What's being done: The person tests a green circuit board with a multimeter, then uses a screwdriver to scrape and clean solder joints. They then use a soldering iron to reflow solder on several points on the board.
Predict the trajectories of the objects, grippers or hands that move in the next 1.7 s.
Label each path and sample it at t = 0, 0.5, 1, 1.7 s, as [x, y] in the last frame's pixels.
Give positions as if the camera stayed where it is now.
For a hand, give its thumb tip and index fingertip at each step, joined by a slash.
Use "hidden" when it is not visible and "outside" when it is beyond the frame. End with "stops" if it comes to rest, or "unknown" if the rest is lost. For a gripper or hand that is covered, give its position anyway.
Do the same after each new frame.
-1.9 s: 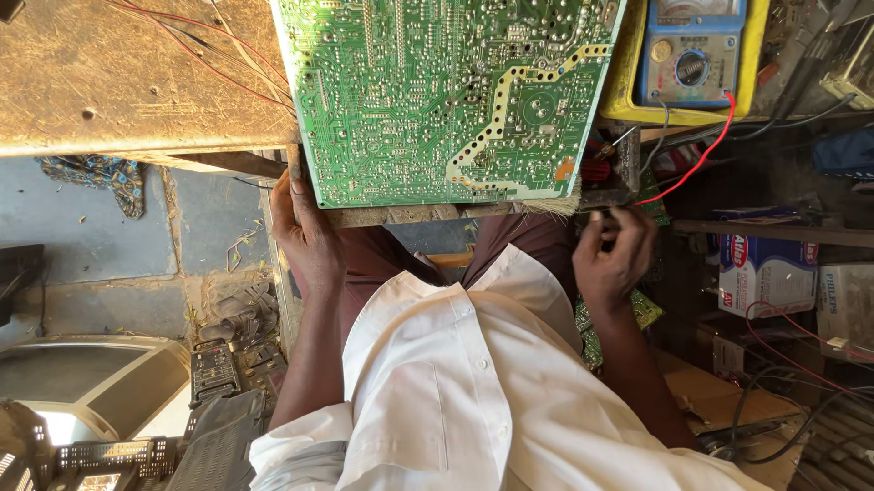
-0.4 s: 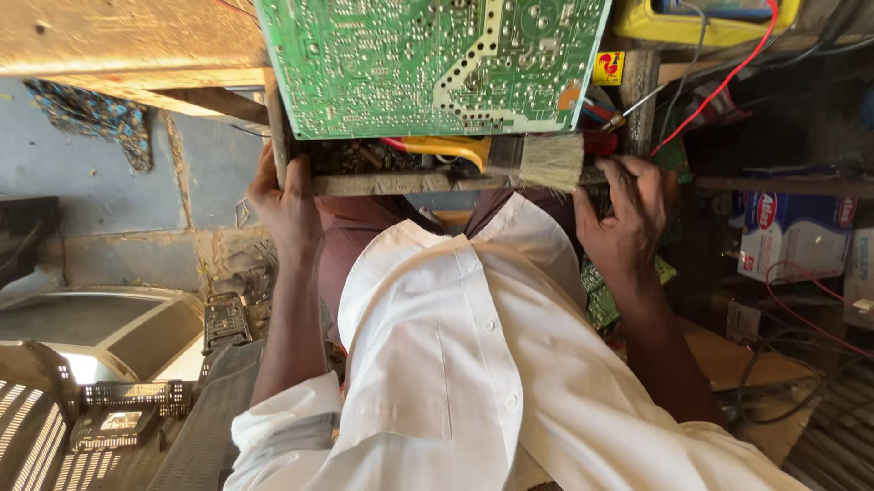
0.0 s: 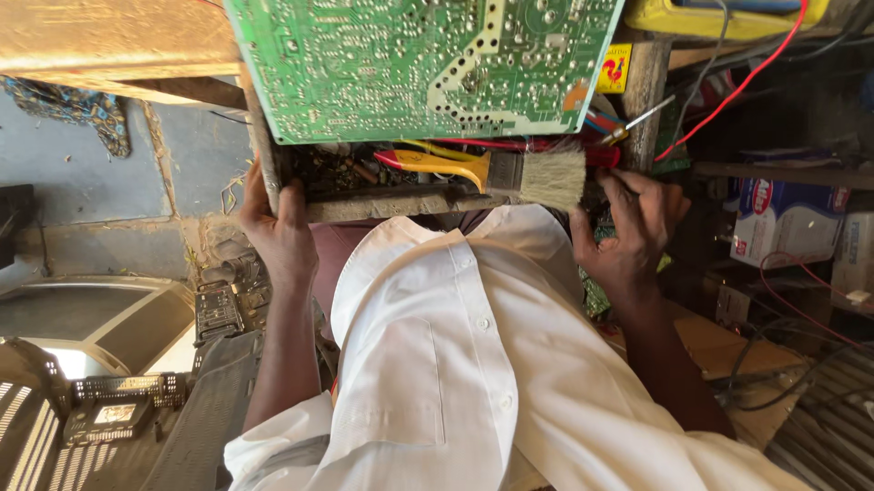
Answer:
yellow-handled screwdriver: [619, 134] [619, 134] [619, 134] [631, 114]
wooden tool drawer: [451, 188] [457, 185] [441, 217] [449, 190]
left hand: [290, 187]/[281, 151] [267, 174]/[171, 165] [261, 305]/outside [355, 169]/[307, 145]
right hand: [574, 208]/[601, 173] [603, 187]/[617, 156] [643, 156]/[643, 133] [660, 119]/[665, 92]

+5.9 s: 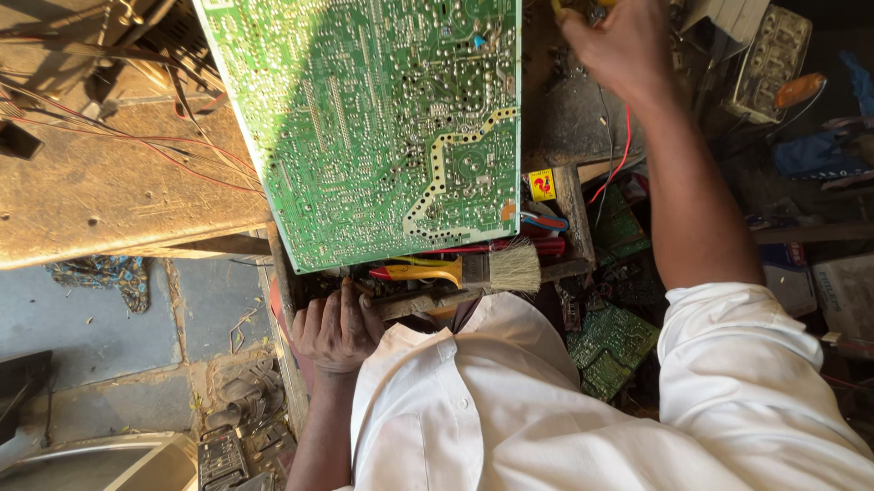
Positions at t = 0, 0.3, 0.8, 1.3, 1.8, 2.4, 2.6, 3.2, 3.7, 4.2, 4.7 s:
yellow-handled screwdriver: hidden [587, 90] [669, 109] [625, 108] [623, 111] [623, 111] [628, 110] [636, 105] [651, 98] [629, 116] [650, 104]
small round flux tin: hidden [561, 97] [556, 118] stops

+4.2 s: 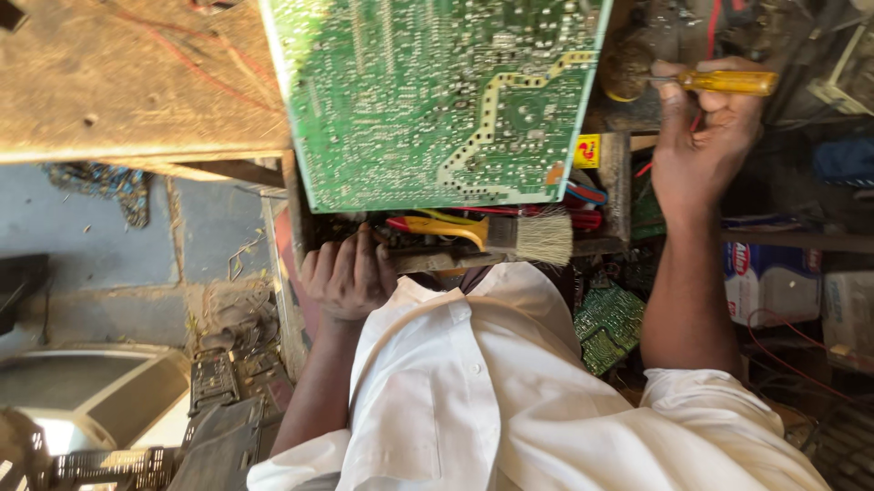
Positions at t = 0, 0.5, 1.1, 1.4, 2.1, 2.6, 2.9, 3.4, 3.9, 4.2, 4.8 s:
yellow-handled screwdriver: [710, 82] [735, 72] [789, 102] [685, 144] [619, 126] [606, 129] [605, 133] [597, 140] stops
left hand: [376, 241]/[362, 221] [379, 239]/[363, 219] [380, 239]/[363, 218] [345, 224]/[322, 205] [341, 218]/[317, 208] [345, 219]/[322, 211] stops
right hand: [671, 87]/[706, 72] [692, 76]/[732, 59] [769, 107]/[789, 104] [681, 150]/[720, 138] [615, 134]/[655, 126] [596, 135]/[639, 126] [596, 141]/[639, 138] [583, 145]/[627, 145] [583, 146]/[624, 147] [584, 143]/[625, 143] [593, 145]/[631, 137]

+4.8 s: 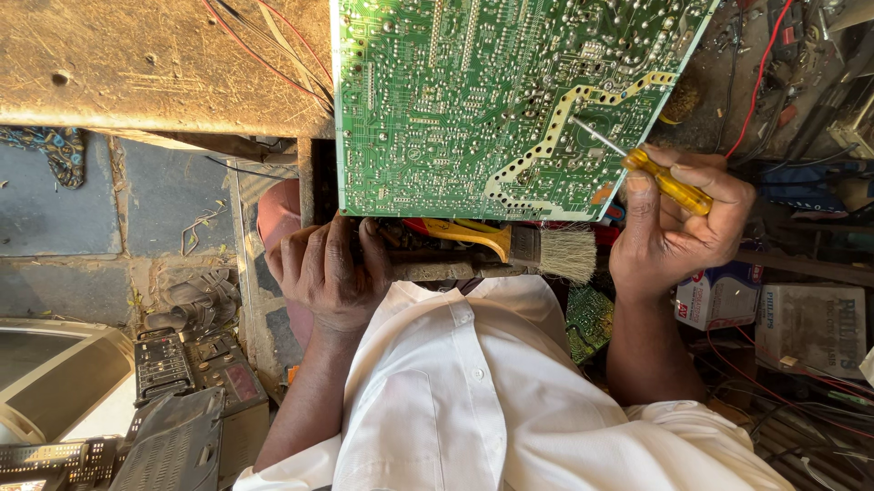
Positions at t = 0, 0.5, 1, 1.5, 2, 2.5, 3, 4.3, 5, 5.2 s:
yellow-handled screwdriver: [650, 169] [658, 166] [647, 167] [647, 167] [647, 183] [626, 187] [608, 178] [643, 170] [612, 163] [606, 164]
right hand: [647, 173]/[689, 170] [651, 170]/[692, 171] [642, 171]/[683, 170] [645, 170]/[685, 174] [649, 189]/[686, 185] [625, 197]/[651, 184] [598, 182]/[623, 176] [635, 178]/[655, 166] [604, 168]/[625, 155] [598, 171]/[620, 156]

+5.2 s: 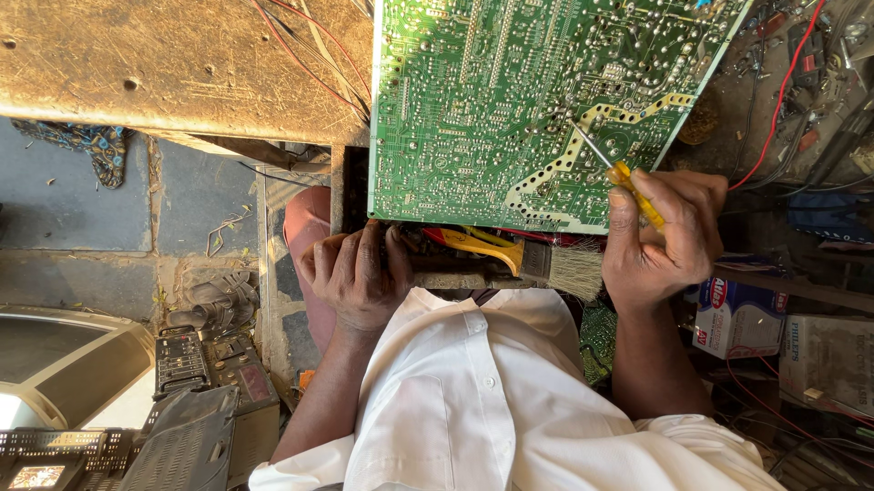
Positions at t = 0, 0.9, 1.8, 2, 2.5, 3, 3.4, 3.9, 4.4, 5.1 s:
yellow-handled screwdriver: [624, 180] [615, 193] [610, 205] [611, 205] [613, 217] [716, 251] [637, 246] [603, 253] [573, 259] [573, 259]
left hand: [387, 228]/[375, 221] [387, 229]/[375, 222] [387, 228]/[377, 222] [388, 229]/[376, 222] [384, 228]/[372, 222] [380, 233]/[373, 223] [378, 230]/[372, 223] [389, 229]/[386, 230] [417, 254]/[407, 268] [423, 281]/[404, 278]
right hand: [616, 187]/[638, 173] [609, 195]/[626, 190] [601, 205]/[617, 203] [600, 207]/[614, 207] [596, 211]/[609, 210] [724, 264]/[733, 255] [628, 251]/[648, 239] [564, 291]/[590, 255] [540, 286]/[580, 263] [544, 308]/[572, 289]

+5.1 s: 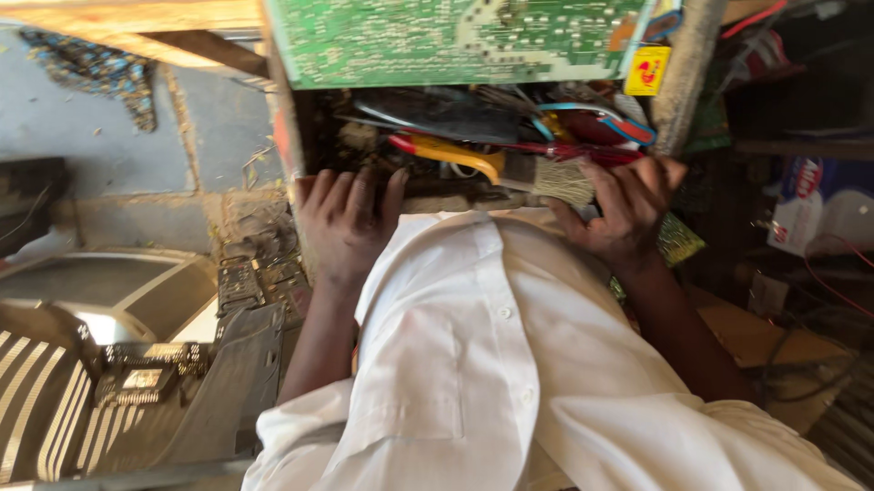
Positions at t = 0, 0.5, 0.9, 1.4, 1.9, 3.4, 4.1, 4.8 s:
large green circuit board: [457, 37] [457, 37] [457, 37] [457, 37] [457, 37] outside outside outside
yellow-handled paintbrush: [505, 168] [543, 112] [524, 111] [478, 90] [503, 102] [579, 63] stops
long red-handled screwdriver: [590, 154] [590, 154] [580, 147] [645, 56] [693, 69] [696, 67] [696, 67] hidden
left hand: [401, 170]/[375, 168] [456, 156]/[434, 73] [416, 102]/[395, 63] [379, 102]/[387, 68] [364, 105]/[348, 76] [338, 86]/[283, 37] [381, 85]/[224, 24] [387, 84]/[224, 20]
right hand: [551, 194]/[585, 169] [636, 103]/[663, 67] [588, 165]/[620, 103] [678, 44]/[693, 42] [637, 77]/[673, 31] [628, 76]/[693, 2] [605, 86]/[649, 17] outside

